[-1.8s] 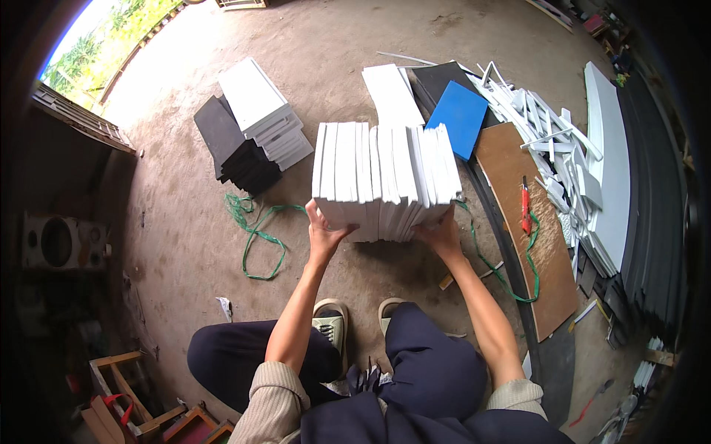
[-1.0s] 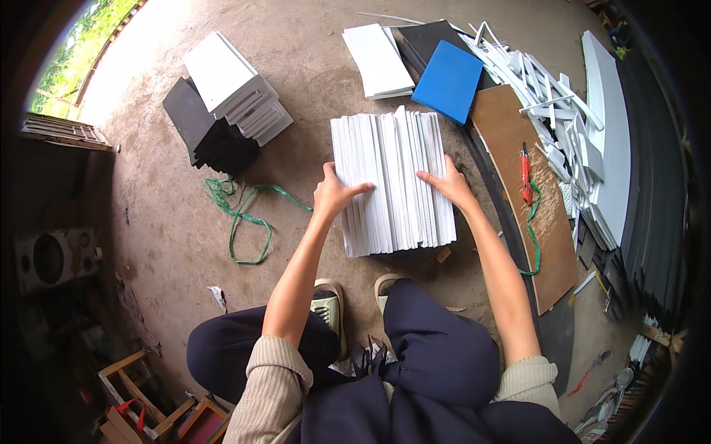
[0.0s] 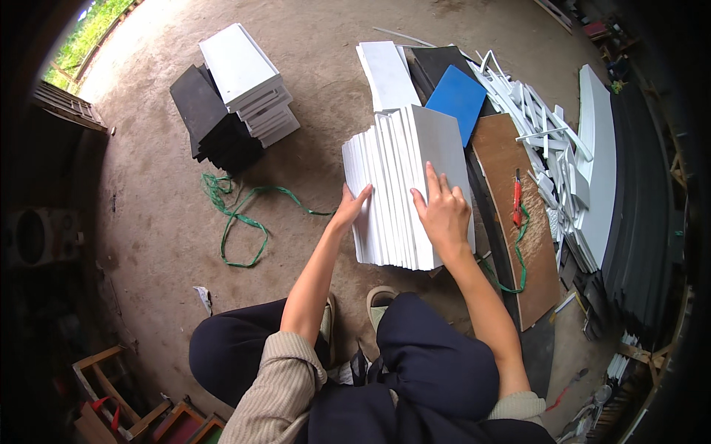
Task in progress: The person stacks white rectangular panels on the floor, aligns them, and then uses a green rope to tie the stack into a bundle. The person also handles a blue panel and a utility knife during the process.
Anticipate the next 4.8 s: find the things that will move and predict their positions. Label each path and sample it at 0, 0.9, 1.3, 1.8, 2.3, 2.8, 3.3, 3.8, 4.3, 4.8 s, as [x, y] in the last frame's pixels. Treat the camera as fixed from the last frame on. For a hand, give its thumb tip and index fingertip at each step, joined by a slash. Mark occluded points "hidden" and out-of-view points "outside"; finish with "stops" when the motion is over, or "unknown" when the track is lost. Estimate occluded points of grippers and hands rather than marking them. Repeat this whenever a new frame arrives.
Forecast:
stack of white panels: [407, 189] [381, 182] [379, 187] [377, 192] [380, 189] [389, 190] stops
green rope: [241, 214] [241, 214] [427, 182] [411, 188] [431, 180] [422, 162] [424, 164] [424, 168] [341, 182] [371, 159]
left hand: [370, 185]/[350, 187] [381, 197]/[340, 166] [403, 185]/[393, 139] [408, 182]/[400, 142] [414, 176]/[403, 140] [376, 159]/[370, 126] [313, 201]/[317, 184] [321, 194]/[312, 194] [349, 157]/[355, 167] [387, 168]/[388, 167]
right hand: [417, 193]/[431, 168] [403, 205]/[431, 170] [462, 197]/[464, 188] [442, 191]/[444, 182] [461, 174]/[464, 188] [393, 167]/[399, 167] [397, 168]/[401, 169] [394, 172]/[400, 174] [405, 151]/[407, 156] [402, 164]/[388, 160]

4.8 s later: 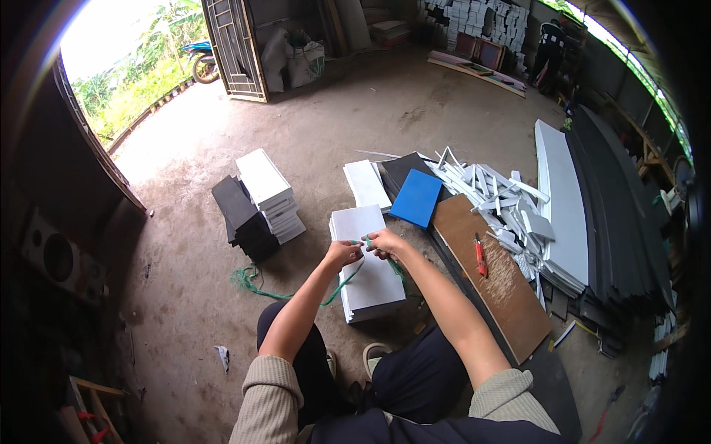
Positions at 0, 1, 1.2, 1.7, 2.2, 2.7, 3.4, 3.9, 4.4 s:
green rope: [355, 250] [374, 245] [381, 248] [391, 257] [380, 258] [367, 255] [369, 247] [368, 255] [374, 254]
left hand: [360, 245]/[362, 245] [362, 239]/[358, 244] [362, 241]/[357, 245] [358, 240]/[355, 244] [355, 236]/[352, 240] [362, 235]/[361, 242] [373, 227]/[369, 231] [366, 248]/[353, 244] [361, 241]/[358, 251]
right hand: [370, 242]/[361, 241] [388, 222]/[393, 226] [438, 194]/[438, 204] [531, 206]/[531, 214] [391, 229]/[399, 209] [380, 235]/[378, 238] [386, 236]/[383, 241] [378, 249]/[377, 255] [383, 228]/[371, 225]

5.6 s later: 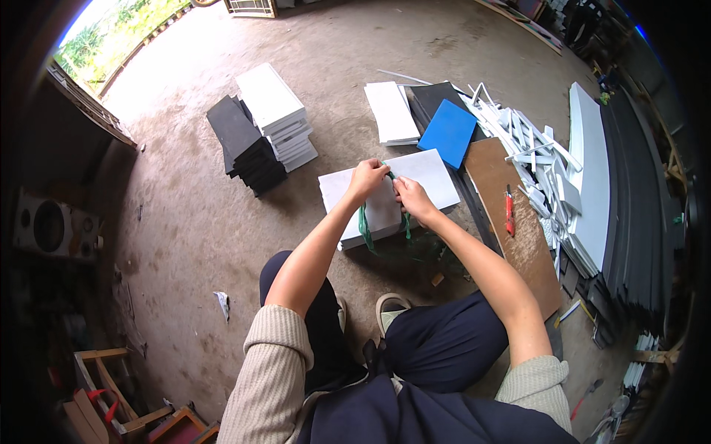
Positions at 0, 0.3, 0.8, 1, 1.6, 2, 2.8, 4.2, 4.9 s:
green rope: [390, 200] [384, 200] [383, 180] [387, 176] [386, 181] [385, 191] [384, 188] [382, 201] [375, 198]
left hand: [388, 167]/[383, 174] [385, 161]/[382, 165] [355, 162]/[339, 167] [366, 160]/[343, 165] [354, 169]/[342, 177] [345, 189]/[344, 186] [321, 178]/[312, 182] [317, 203]/[320, 202] [319, 204]/[320, 204]
right hand: [393, 181]/[394, 192] [383, 171]/[380, 180] [417, 173]/[417, 181] [425, 167]/[431, 175] [438, 155]/[439, 171] [418, 177]/[426, 188] [458, 195]/[465, 195] [439, 212]/[436, 205] [439, 210]/[435, 201]

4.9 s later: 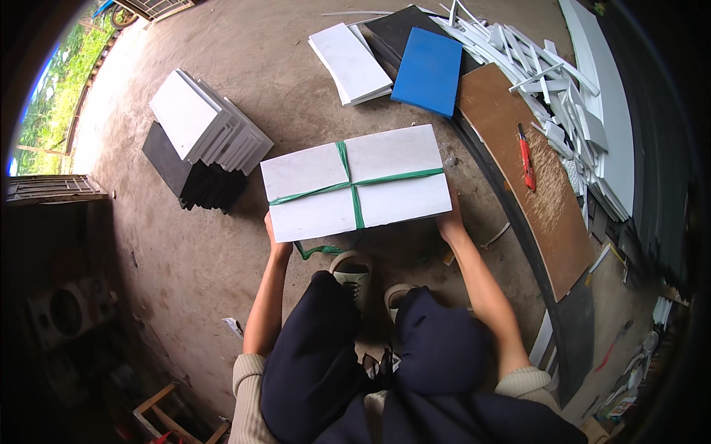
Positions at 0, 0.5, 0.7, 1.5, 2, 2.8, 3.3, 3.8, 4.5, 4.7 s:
stack of white panels: [355, 184] [348, 183] [351, 184] [349, 139] [350, 121] [356, 189] [360, 204] stops
green rope: [352, 184] [343, 184] [346, 185] [355, 136] [357, 118] [362, 185] [367, 201] [366, 191] stops
left hand: [288, 208]/[291, 205] [284, 213]/[284, 205] [291, 232]/[291, 224] [264, 174]/[276, 182] [294, 181]/[289, 176] [273, 175]/[267, 182] [281, 175]/[280, 187] [358, 192]/[343, 196] [368, 205]/[355, 207] [370, 205]/[359, 206]
right hand: [437, 183]/[430, 169] [434, 178]/[425, 167] [436, 196]/[431, 187] [440, 144]/[439, 142] [417, 173]/[425, 159] [426, 152]/[442, 157] [451, 129]/[448, 146] [365, 196]/[370, 193] [373, 184]/[372, 179] [377, 190]/[377, 183]

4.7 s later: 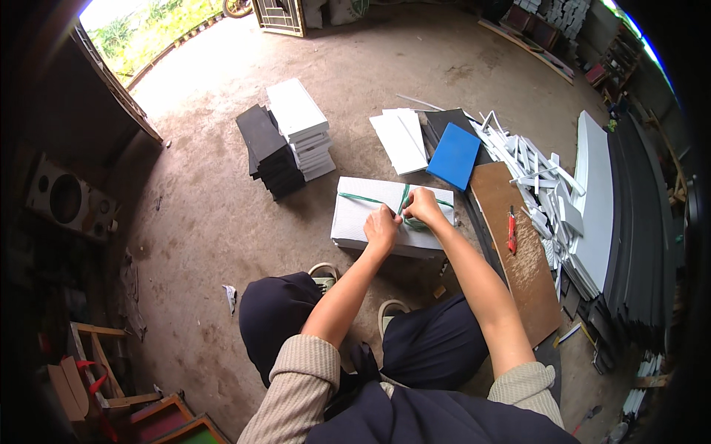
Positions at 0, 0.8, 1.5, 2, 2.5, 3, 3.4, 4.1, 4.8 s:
left hand: [399, 217]/[391, 217] [401, 218]/[395, 216] [402, 218]/[392, 215] [402, 217]/[395, 218] [403, 206]/[393, 211] [391, 183]/[391, 194] [390, 179]/[390, 192] [390, 174]/[378, 184] [385, 171]/[387, 176]
right hand: [405, 211]/[407, 207] [409, 213]/[411, 210] [404, 210]/[413, 209] [404, 208]/[412, 207] [405, 204]/[404, 203] [400, 212]/[402, 197] [394, 201]/[403, 196] [391, 188]/[401, 184] [473, 140]/[470, 144]

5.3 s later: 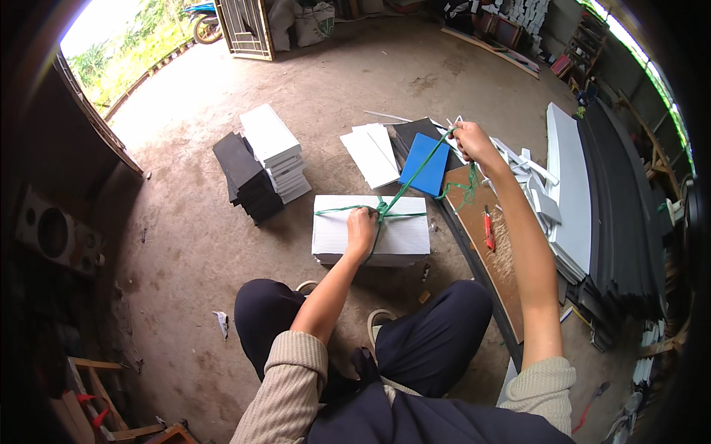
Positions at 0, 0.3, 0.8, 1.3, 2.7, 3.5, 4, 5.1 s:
green rope: [384, 208] [374, 209] [384, 210] [383, 208] [375, 206] [372, 210] [376, 211] [370, 214]
left hand: [375, 215]/[373, 214] [368, 220]/[365, 218] [380, 220]/[371, 223] [380, 219]/[377, 224] [365, 207]/[369, 199] [306, 203]/[302, 199] [363, 209]/[357, 200] [369, 207]/[370, 217]
right hand: [454, 131]/[450, 138] [424, 121]/[420, 129] [430, 116]/[427, 122] [437, 172]/[441, 164] [402, 188]/[400, 196] [403, 189]/[402, 198] [403, 191]/[402, 200] [376, 189]/[373, 187]

